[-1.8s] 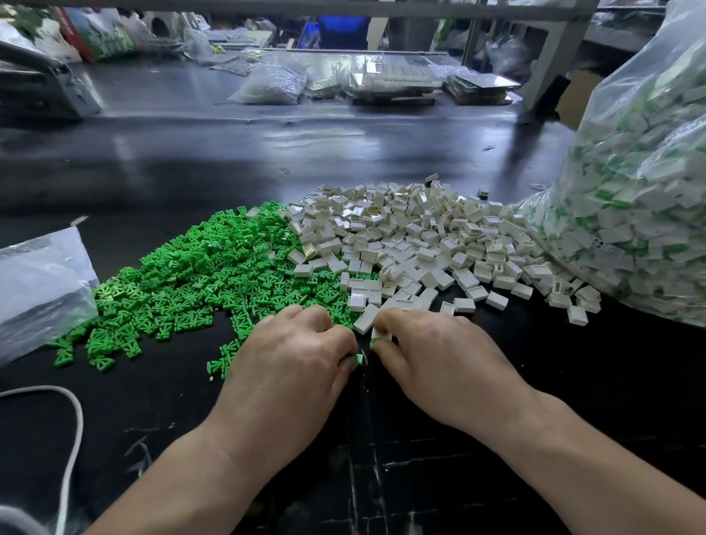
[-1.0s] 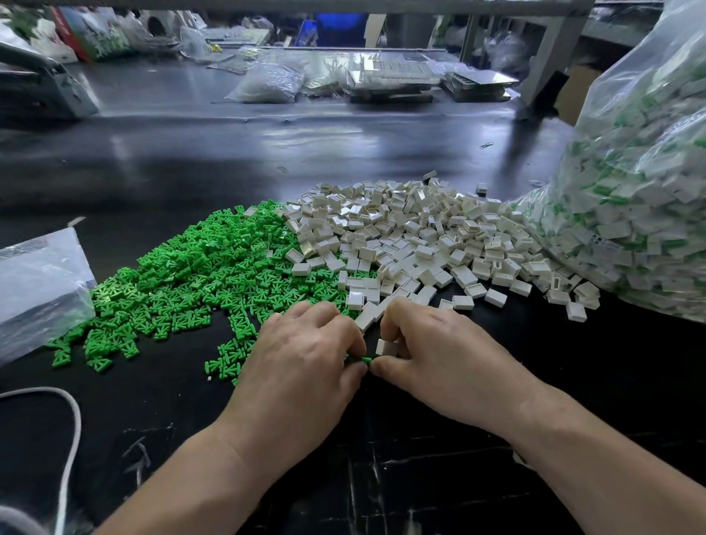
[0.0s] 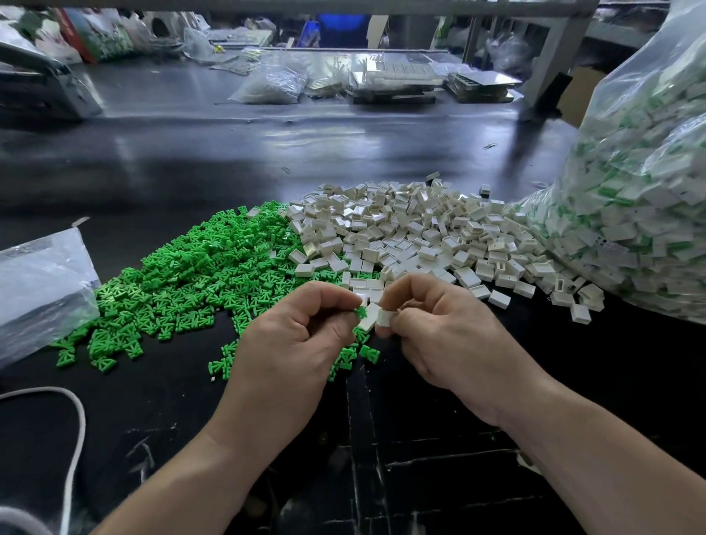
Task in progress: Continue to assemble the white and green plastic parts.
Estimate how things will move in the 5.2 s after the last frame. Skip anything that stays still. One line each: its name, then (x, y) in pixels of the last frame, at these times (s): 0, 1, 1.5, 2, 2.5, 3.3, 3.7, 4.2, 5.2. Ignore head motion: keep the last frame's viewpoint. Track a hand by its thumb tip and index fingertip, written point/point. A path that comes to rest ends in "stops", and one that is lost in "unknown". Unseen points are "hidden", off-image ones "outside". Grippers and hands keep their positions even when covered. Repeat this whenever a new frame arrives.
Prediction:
white plastic housing: (386, 318) (370, 313) (370, 317) (370, 321) (398, 310) (445, 291) hidden hidden hidden
green plastic insert: (361, 312) (360, 313) (362, 317) (361, 322) (387, 309) (431, 287) hidden hidden hidden
white plastic housing: hidden hidden hidden hidden hidden hidden hidden (408, 330) (397, 347)
left hand: (358, 317)/(367, 309) (354, 315)/(359, 300) (362, 315)/(361, 314) (354, 305)/(394, 306) (376, 317)/(393, 305) (321, 293)/(336, 295) (356, 345)/(344, 325) (370, 371)/(368, 358) (349, 328)/(358, 311)
right hand: (388, 321)/(373, 310) (376, 317)/(369, 324) (377, 313)/(367, 331) (377, 317)/(356, 341) (376, 315)/(358, 347) (436, 284)/(431, 292) (360, 348)/(364, 335) (399, 323)/(392, 305) (380, 340)/(388, 325)

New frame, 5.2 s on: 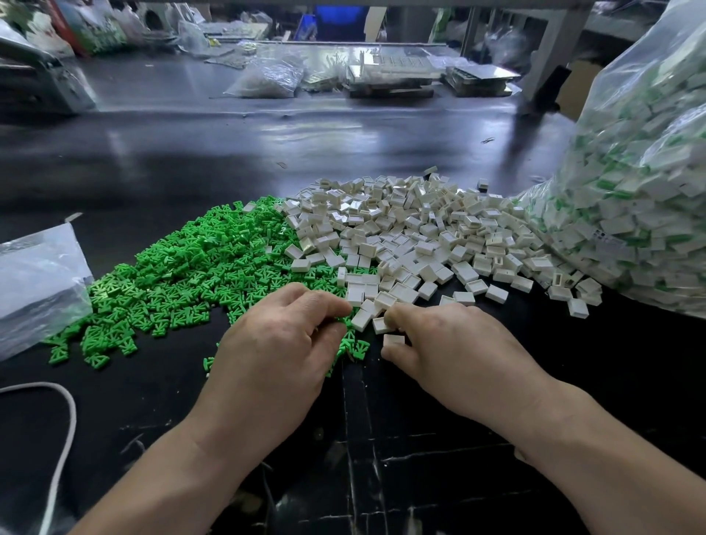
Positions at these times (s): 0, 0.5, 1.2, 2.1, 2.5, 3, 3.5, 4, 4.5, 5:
white plastic housing: (394, 342) (396, 350) (383, 315) (371, 309) (369, 311) (362, 318) (362, 310) (366, 309) (369, 307) (373, 305)
green plastic insert: hidden hidden (353, 319) (358, 309) (357, 311) (355, 318) (353, 311) (355, 309) (358, 307) (360, 305)
left hand: (345, 323)/(353, 306) (342, 316)/(350, 302) (349, 316)/(352, 301) (349, 313)/(352, 309) (359, 308)/(356, 311) (352, 303)/(387, 297) (359, 295)/(389, 286) (366, 303)/(383, 298) (358, 300)/(381, 293) (367, 315)/(367, 301)
right hand: (377, 335)/(384, 321) (358, 353)/(394, 338) (388, 310)/(358, 300) (375, 302)/(362, 316) (371, 296)/(374, 342) (367, 306)/(342, 329) (366, 291)/(342, 325) (369, 297)/(344, 334) (364, 290)/(335, 329) (370, 292)/(375, 345)

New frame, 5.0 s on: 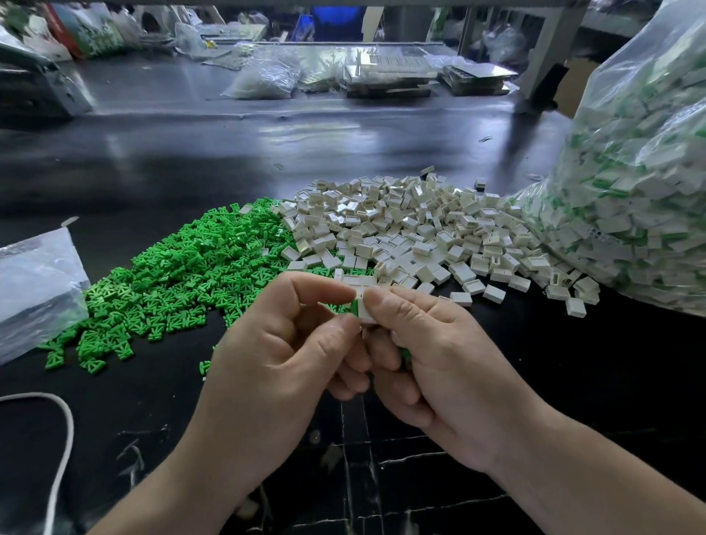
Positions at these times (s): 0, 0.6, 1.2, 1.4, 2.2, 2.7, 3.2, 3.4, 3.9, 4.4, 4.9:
white plastic housing: (367, 308) (456, 297) hidden hidden hidden hidden hidden hidden hidden hidden hidden
green plastic insert: (354, 308) (457, 310) hidden hidden hidden hidden hidden hidden hidden hidden hidden
white plastic housing: hidden (386, 344) (387, 348) (388, 344) (388, 322) (365, 316) (363, 315) (361, 314) (359, 315) (355, 317) hidden
handful of white-and-green assembled parts: hidden (448, 334) hidden hidden (426, 347) (417, 357) (409, 356) (408, 356) (407, 358) hidden hidden
left hand: (361, 318)/(361, 304) (346, 318)/(353, 308) (350, 374)/(353, 352) (359, 375)/(365, 337) (341, 319)/(345, 301) (341, 313)/(348, 314) (350, 319)/(352, 313) (347, 317)/(350, 311) (337, 300)/(356, 300) (344, 303)/(376, 298) (365, 313)/(377, 304)
right hand: (364, 295)/(369, 348) (431, 273)/(429, 290) (369, 337)/(374, 327) (371, 337)/(381, 330) (382, 308)/(370, 316) (367, 315)/(351, 326) (362, 309)/(357, 326) (365, 311)/(357, 324) (365, 310)/(353, 337) (353, 304)/(353, 346) (356, 307)/(354, 342)

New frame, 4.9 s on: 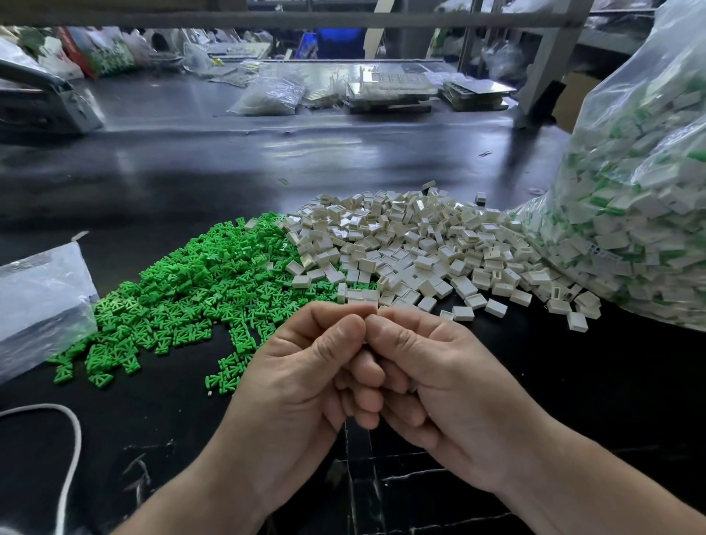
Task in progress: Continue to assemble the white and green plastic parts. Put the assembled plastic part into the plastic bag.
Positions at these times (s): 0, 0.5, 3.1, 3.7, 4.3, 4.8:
white plastic housing: hidden hidden hidden hidden (397, 333) (391, 318)
left hand: (369, 328)/(381, 320) (375, 320)/(379, 312) (353, 360)/(322, 315) (343, 359)/(332, 350) (347, 337)/(349, 318) (342, 320)/(343, 324)
right hand: (360, 323)/(358, 358) (355, 320)/(356, 372) (613, 156)/(580, 150) (373, 341)/(360, 325) (390, 311)/(383, 291) (395, 304)/(366, 306)

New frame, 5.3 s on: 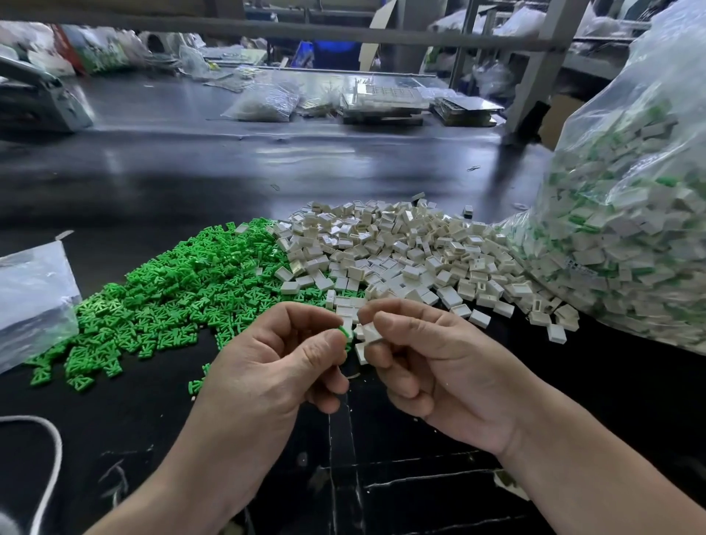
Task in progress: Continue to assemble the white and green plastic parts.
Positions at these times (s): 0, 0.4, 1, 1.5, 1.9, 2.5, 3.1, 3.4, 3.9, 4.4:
white plastic housing: (372, 332) (366, 330) (356, 339) (353, 339) (351, 338) hidden hidden hidden (432, 315) hidden
left hand: (345, 349)/(348, 331) (341, 344)/(345, 326) (340, 343)/(345, 335) (356, 332)/(356, 327) (351, 347)/(372, 316) (361, 346)/(373, 314) (356, 353)/(361, 325) (345, 330)/(365, 321) (299, 319)/(302, 325) (342, 372)/(331, 344)
right hand: (373, 324)/(359, 318) (363, 328)/(349, 335) (355, 325)/(361, 367) (355, 329)/(348, 352) (352, 320)/(348, 365) (354, 321)/(326, 350) (347, 323)/(335, 352) (347, 317)/(340, 357) (432, 291)/(421, 285) (341, 363)/(350, 330)

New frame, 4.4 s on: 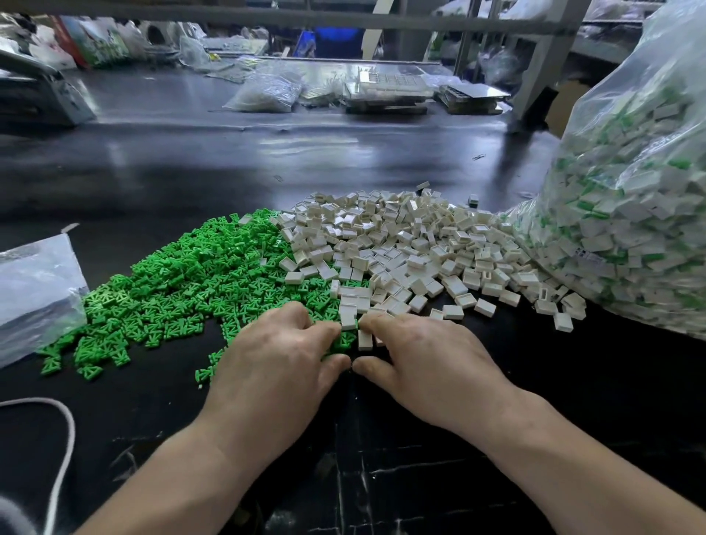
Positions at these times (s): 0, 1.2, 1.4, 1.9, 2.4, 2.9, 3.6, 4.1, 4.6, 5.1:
white plastic housing: (365, 340) (364, 325) (363, 321) (361, 324) (357, 322) (355, 329) (341, 343) (349, 339) (358, 334) (367, 328)
green plastic insert: hidden (344, 316) (343, 317) (345, 318) (348, 322) (352, 335) hidden hidden hidden (355, 326)
left hand: (347, 361)/(336, 333) (335, 317)/(340, 308) (331, 318)/(338, 307) (330, 321)/(342, 314) (341, 327)/(353, 328) (348, 334)/(360, 347) (311, 286)/(339, 325) (286, 280)/(369, 360) (349, 303)/(364, 305) (373, 339)/(362, 322)
right hand: (346, 351)/(355, 319) (357, 345)/(344, 316) (360, 328)/(348, 303) (367, 316)/(352, 325) (362, 318)/(356, 342) (359, 328)/(357, 356) (341, 331)/(348, 370) (290, 387)/(284, 426) (344, 330)/(345, 358) (365, 324)/(369, 349)

